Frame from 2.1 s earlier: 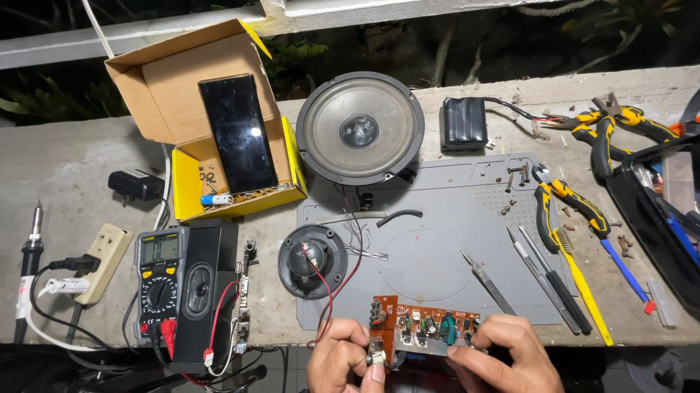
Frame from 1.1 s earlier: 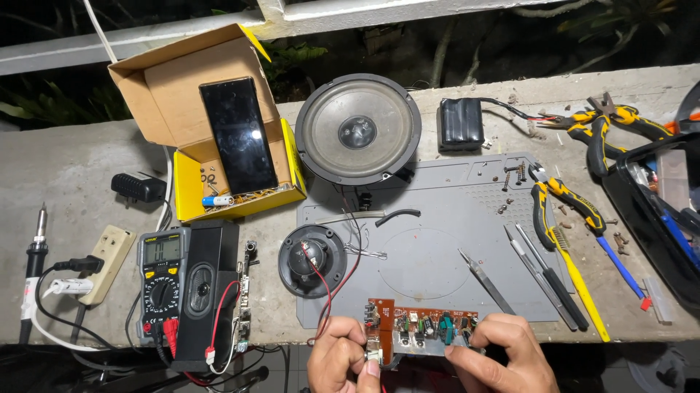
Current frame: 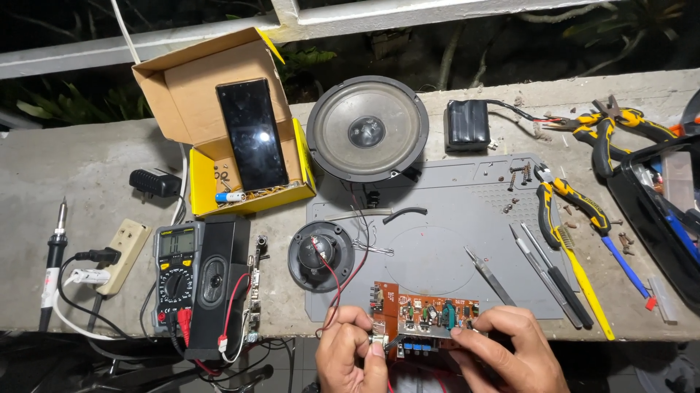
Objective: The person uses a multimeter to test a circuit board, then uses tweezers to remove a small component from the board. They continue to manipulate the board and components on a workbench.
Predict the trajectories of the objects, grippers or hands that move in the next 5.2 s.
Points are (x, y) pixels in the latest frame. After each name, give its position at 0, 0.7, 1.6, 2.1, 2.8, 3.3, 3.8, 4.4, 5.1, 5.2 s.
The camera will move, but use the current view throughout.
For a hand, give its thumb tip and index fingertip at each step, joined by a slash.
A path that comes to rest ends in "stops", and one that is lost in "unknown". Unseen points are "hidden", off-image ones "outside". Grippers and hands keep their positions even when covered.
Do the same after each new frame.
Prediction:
orange circuit board with metal heatsink: (421, 320) (421, 319) (425, 321) (413, 320) (394, 323) (394, 323) (416, 322) (443, 340) (451, 350) (451, 350)
metal tweezers: (490, 277) (490, 277) (504, 298) (466, 299) (419, 321) (418, 320) (472, 287) (529, 300) (646, 299) (650, 299)
left hand: (373, 343)/(365, 359) (373, 344)/(363, 359) (369, 345)/(359, 359) (369, 347)/(355, 361) (364, 348)/(354, 363) (365, 347)/(355, 362) (372, 336)/(363, 342) (454, 343)/(441, 310) (529, 235)/(501, 237) (553, 187)/(514, 200)
right hand: (452, 345)/(455, 330) (458, 368)/(466, 321) (498, 301)/(504, 293) (449, 316)/(462, 289) (418, 327)/(407, 316) (416, 322)/(406, 315) (454, 295)/(465, 281) (512, 311)/(527, 295) (612, 302)/(632, 290) (615, 302)/(638, 290)

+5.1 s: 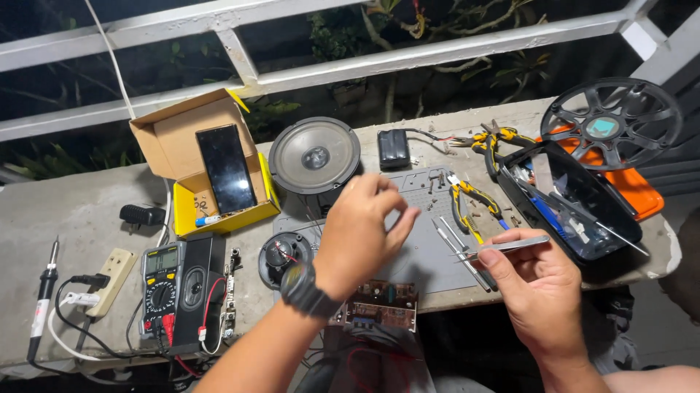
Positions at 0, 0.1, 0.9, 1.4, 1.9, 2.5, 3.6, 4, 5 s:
orange circuit board with metal heatsink: (375, 303) (375, 303) (371, 295) (355, 294) stops
metal tweezers: (503, 247) (506, 247) (432, 276) (382, 279) (373, 279) (364, 279) (368, 282) stops
left hand: (418, 210)/(401, 214) (428, 175)/(408, 188) (343, 305)/(341, 289) (341, 317)/(321, 294) (342, 315)/(329, 300) stops
right hand: (484, 253)/(495, 242) (487, 253)/(499, 242) (424, 285)/(422, 270) (377, 286)/(375, 275) (363, 281)/(364, 273) (354, 281)/(357, 273) (357, 285)/(360, 276) (358, 280)/(361, 278) (356, 287)/(359, 281)

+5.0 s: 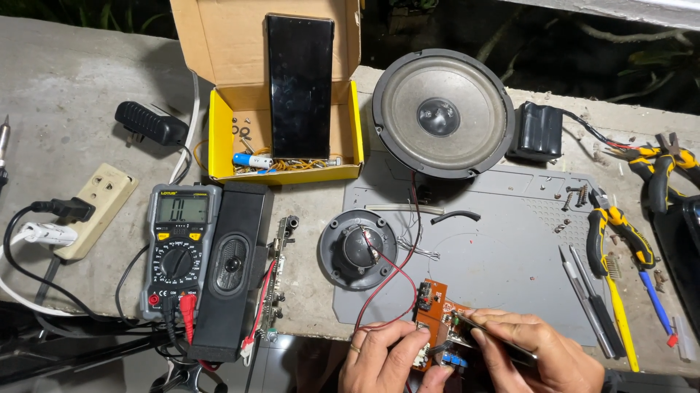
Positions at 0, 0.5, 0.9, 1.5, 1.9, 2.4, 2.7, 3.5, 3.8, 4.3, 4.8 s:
orange circuit board with metal heatsink: (446, 326) (446, 327) (446, 328) (445, 328) (445, 327) (444, 327) (446, 327) (444, 331) (444, 330) (451, 330) (466, 341)
metal tweezers: (495, 336) (506, 336) (502, 335) (498, 340) (503, 340) (500, 341) (507, 336) (501, 337) (506, 336) (517, 327) (577, 379)
left hand: (442, 356)/(427, 333) (443, 357)/(426, 333) (443, 357)/(425, 333) (444, 357)/(424, 332) (444, 357)/(425, 333) (444, 356)/(425, 332) (442, 356)/(425, 333) (433, 354)/(425, 331) (445, 357)/(426, 336) (441, 354)/(427, 331) (450, 383)/(434, 348)
right hand: (471, 327)/(482, 323) (484, 330)/(492, 325) (481, 332)/(487, 325) (475, 334)/(487, 327) (481, 338)/(489, 327) (479, 337)/(487, 327) (482, 332)/(494, 324) (477, 325)/(484, 324) (483, 326)/(489, 323) (494, 324)/(504, 318) (549, 378)/(563, 365)

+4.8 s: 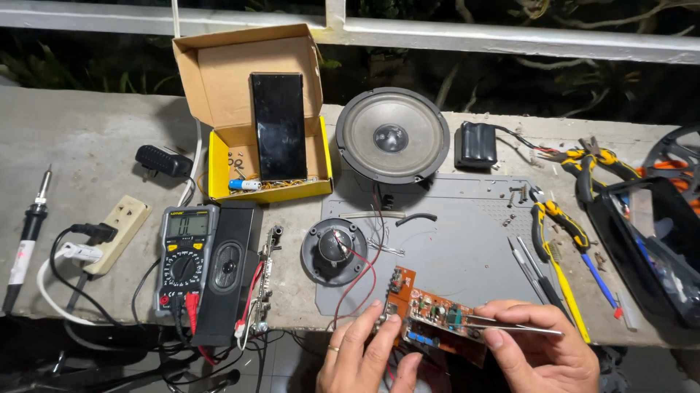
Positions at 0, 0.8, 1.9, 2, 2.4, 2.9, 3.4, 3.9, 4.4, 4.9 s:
orange circuit board with metal heatsink: (433, 320) (436, 317) (436, 317) (436, 317) (436, 317) (422, 314) stops
metal tweezers: (511, 329) (508, 386) (511, 356) (501, 374) (490, 363) (467, 320) (449, 316) (451, 312) stops
left hand: (413, 348)/(397, 317) outside (430, 352)/(426, 334) (456, 372)/(456, 364) (433, 356)/(439, 365) (422, 336)/(400, 328) (421, 338)/(403, 313) stops
right hand: (490, 331)/(500, 319) outside/(496, 378) (495, 367)/(490, 351) (482, 384)/(480, 369) (481, 376)/(479, 361) (446, 318)/(450, 312) (435, 316)/(434, 309) (438, 313)/(438, 304) stops

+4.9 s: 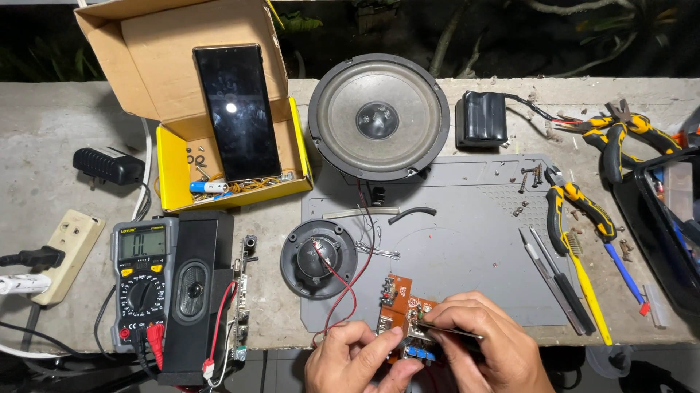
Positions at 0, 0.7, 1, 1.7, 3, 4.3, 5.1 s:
orange circuit board with metal heatsink: (412, 322) (413, 321) (412, 319) (411, 322) (432, 349) (432, 328) (430, 322)
metal tweezers: (451, 330) (451, 327) (452, 325) (452, 329) (486, 390) (485, 301) (482, 301)
left hand: (419, 358)/(396, 328) (420, 354)/(397, 330) (414, 349)/(399, 326) (419, 353)/(396, 328) outside (422, 352)/(412, 337) (419, 343)/(414, 341)
right hand: (436, 331)/(436, 323) (432, 323)/(435, 321) (433, 315)/(435, 321) (431, 328)/(435, 323) outside/(475, 384) (478, 311)/(479, 299) (474, 308)/(474, 300)

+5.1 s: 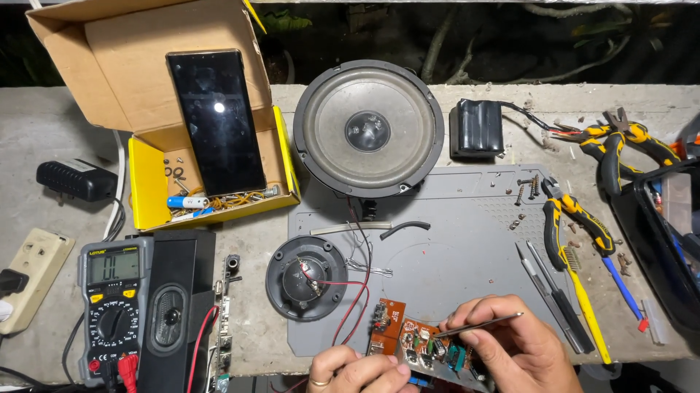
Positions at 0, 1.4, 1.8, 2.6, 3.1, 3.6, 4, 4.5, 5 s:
orange circuit board with metal heatsink: (424, 349) (423, 354) (424, 355) (432, 363) stops
metal tweezers: (478, 325) (473, 326) (473, 327) (520, 334) outside outside outside (531, 362) (512, 340)
left hand: (413, 371)/(408, 370) (414, 387)/(401, 359) (412, 390)/(400, 359) outside/(393, 362) outside/(390, 386) outside outside (357, 373)/(359, 358) outside/(380, 345)
right hand: (471, 333)/(470, 324) (466, 339)/(466, 325) (467, 338)/(466, 329) (508, 344)/(513, 330) outside/(492, 387) outside outside/(549, 381) (516, 344)/(504, 349) (492, 335)/(489, 349)

